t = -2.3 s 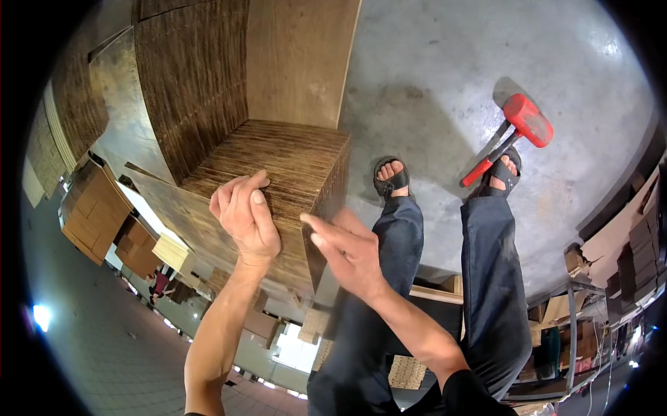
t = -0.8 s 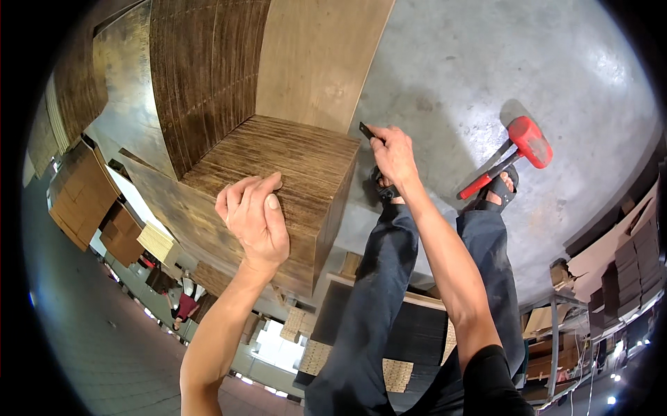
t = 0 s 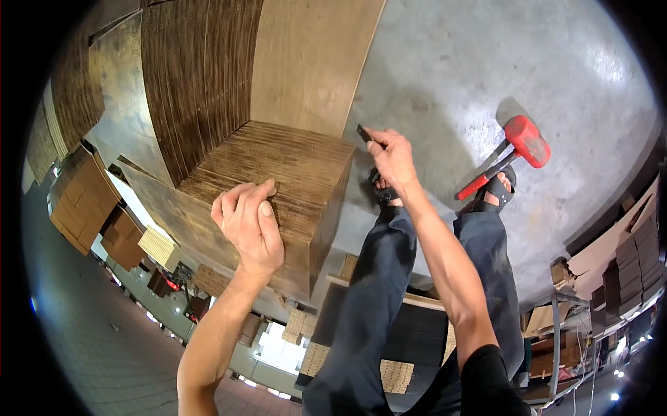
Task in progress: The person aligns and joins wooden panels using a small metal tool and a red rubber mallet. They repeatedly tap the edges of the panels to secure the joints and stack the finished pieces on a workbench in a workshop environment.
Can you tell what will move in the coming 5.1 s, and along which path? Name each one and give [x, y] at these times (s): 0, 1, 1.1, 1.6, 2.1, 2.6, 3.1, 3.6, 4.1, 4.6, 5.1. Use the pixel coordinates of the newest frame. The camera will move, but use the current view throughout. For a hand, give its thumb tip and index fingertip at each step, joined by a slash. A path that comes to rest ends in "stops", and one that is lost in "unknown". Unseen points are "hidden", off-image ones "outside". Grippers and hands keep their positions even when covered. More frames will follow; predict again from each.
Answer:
small flat metal blade: [364, 134] [313, 221] [332, 188] [330, 174] [349, 121] [364, 140] [354, 143] [352, 153] [346, 172] [353, 153] [358, 137]
right hand: [370, 144]/[364, 128] [332, 234]/[325, 214] [340, 210]/[337, 193] [338, 187]/[340, 182] [358, 130]/[360, 127] [365, 150]/[366, 139] [354, 154]/[356, 140] [353, 164]/[357, 148] [349, 193]/[349, 178] [301, 268]/[283, 249] [367, 145]/[361, 129]

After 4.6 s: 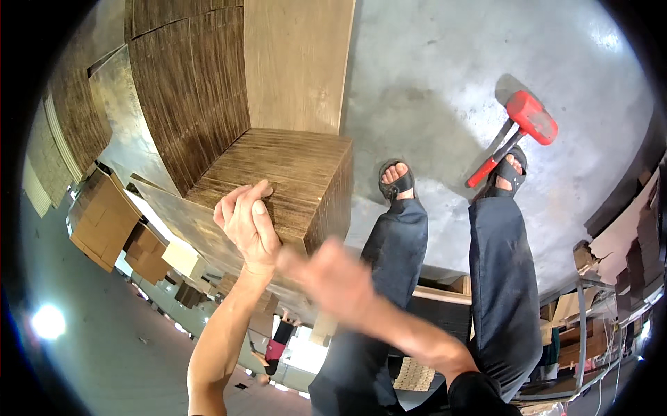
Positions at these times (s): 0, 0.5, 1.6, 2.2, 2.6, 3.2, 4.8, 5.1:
small flat metal blade: [353, 149] [358, 133] hidden hidden [331, 211] [438, 272] [345, 398] [267, 395]
left hand: [261, 200]/[265, 180] [264, 201]/[267, 182] [265, 202]/[267, 183] [263, 201]/[266, 183] [272, 195]/[272, 178] [276, 220]/[241, 199] [321, 379]/[321, 368] [305, 383]/[305, 372]
right hand: [304, 265]/[285, 248] [367, 140]/[360, 125] [316, 282]/[287, 273] [313, 252]/[300, 234] [334, 223]/[335, 203] [439, 282]/[438, 267] [345, 401]/[346, 394] [272, 403]/[274, 393]

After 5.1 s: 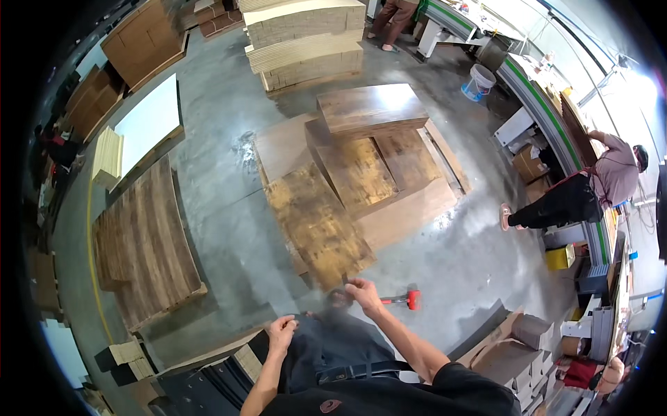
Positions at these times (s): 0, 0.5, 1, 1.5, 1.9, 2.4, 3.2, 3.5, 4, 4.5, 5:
small flat metal blade: [345, 282] [317, 264] [235, 237] [221, 204] [242, 178] [241, 179] [242, 183] [250, 186] [250, 201] [260, 215] [259, 220]
left hand: [294, 321]/[294, 316] [280, 282]/[284, 280] [219, 236]/[226, 236] [215, 210]/[220, 208] [232, 184]/[236, 185] [234, 177]/[236, 180] [237, 184]/[240, 184] [242, 187]/[248, 183] [247, 202]/[248, 204] [257, 217]/[259, 218] [256, 222]/[258, 224]
right hand: [347, 286]/[345, 285] [316, 266]/[316, 265] [238, 233]/[239, 235] [222, 202]/[224, 204] [240, 177]/[240, 180] [245, 177]/[245, 179] [245, 182]/[244, 184] [248, 187]/[248, 189] [275, 182]/[275, 176] [270, 192]/[275, 188] [280, 194]/[283, 193]

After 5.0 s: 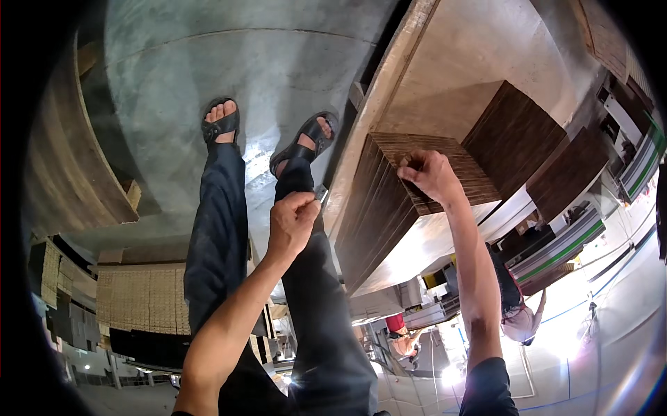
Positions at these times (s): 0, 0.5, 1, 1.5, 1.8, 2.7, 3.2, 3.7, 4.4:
small flat metal blade: [321, 196] [316, 194] [330, 190] [329, 187] [329, 188] [350, 183] [374, 142] [376, 124] [377, 136]
small tan sanding block: [411, 164] [410, 163] [410, 162] [409, 161] [383, 133] [477, 211] [473, 205] [474, 206] hidden
left hand: [316, 204]/[315, 199] [313, 201]/[313, 197] [323, 198]/[323, 193] [325, 197]/[325, 190] [324, 197]/[323, 189] [355, 183]/[353, 176] [375, 150]/[371, 145] [380, 129]/[375, 126] [380, 138]/[378, 136]
right hand: [405, 171]/[408, 164] [400, 202]/[411, 187] [388, 165]/[402, 161] [394, 171]/[408, 159] [374, 148]/[388, 136] [476, 200]/[489, 208] [464, 199]/[484, 210] [467, 201]/[485, 207] [417, 164]/[417, 161]

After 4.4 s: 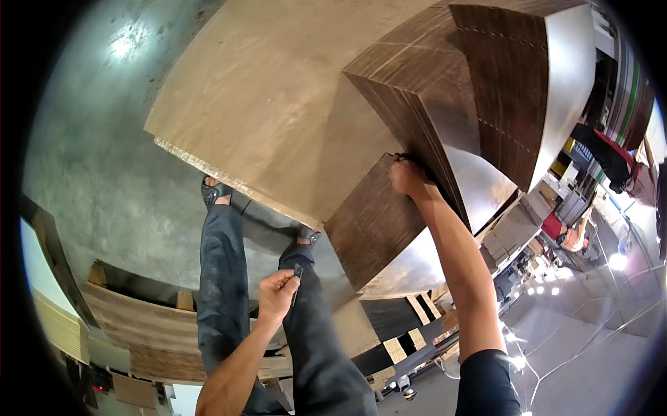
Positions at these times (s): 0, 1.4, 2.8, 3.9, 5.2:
small flat metal blade: [296, 279] [299, 279] [282, 281] [375, 150] [347, 173]
stack of brown wood-grain panels: [401, 234] [401, 234] [401, 234] [382, 234] [379, 241]
left hand: [297, 279]/[298, 275] [299, 279]/[300, 277] [284, 280]/[284, 276] [380, 148]/[380, 149] [347, 177]/[342, 176]
right hand: [395, 176]/[395, 171] [419, 178]/[419, 177] [433, 189]/[436, 184] [331, 243]/[322, 230] [335, 254]/[327, 244]

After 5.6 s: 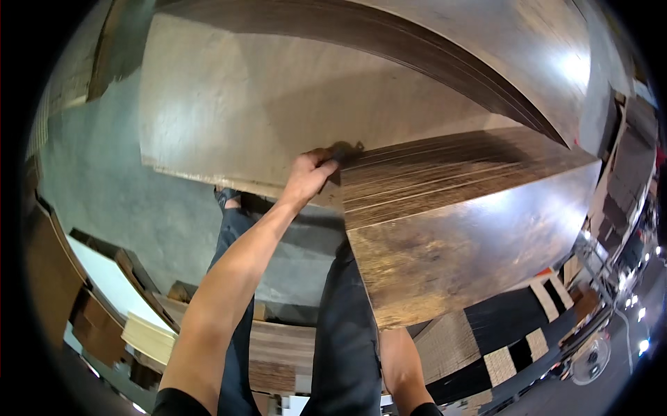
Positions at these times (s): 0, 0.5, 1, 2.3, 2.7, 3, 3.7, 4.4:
small flat metal blade: [338, 156] [311, 197] [335, 177] [377, 185] [336, 228] [303, 264] [251, 352] [137, 313]
stack of brown wood-grain panels: [459, 224] [473, 216] stops
left hand: [334, 161]/[335, 159] [311, 201]/[313, 198] [331, 184]/[330, 173] [359, 181]/[369, 173] [361, 212]/[372, 201] [303, 277]/[305, 262] [251, 349]/[250, 338] [131, 307]/[131, 295]
right hand: [406, 302]/[398, 292] [406, 348]/[403, 347] [421, 197]/[422, 169] [410, 196]/[412, 172] [412, 197]/[412, 171] [389, 199]/[393, 172] [380, 350]/[383, 330] outside

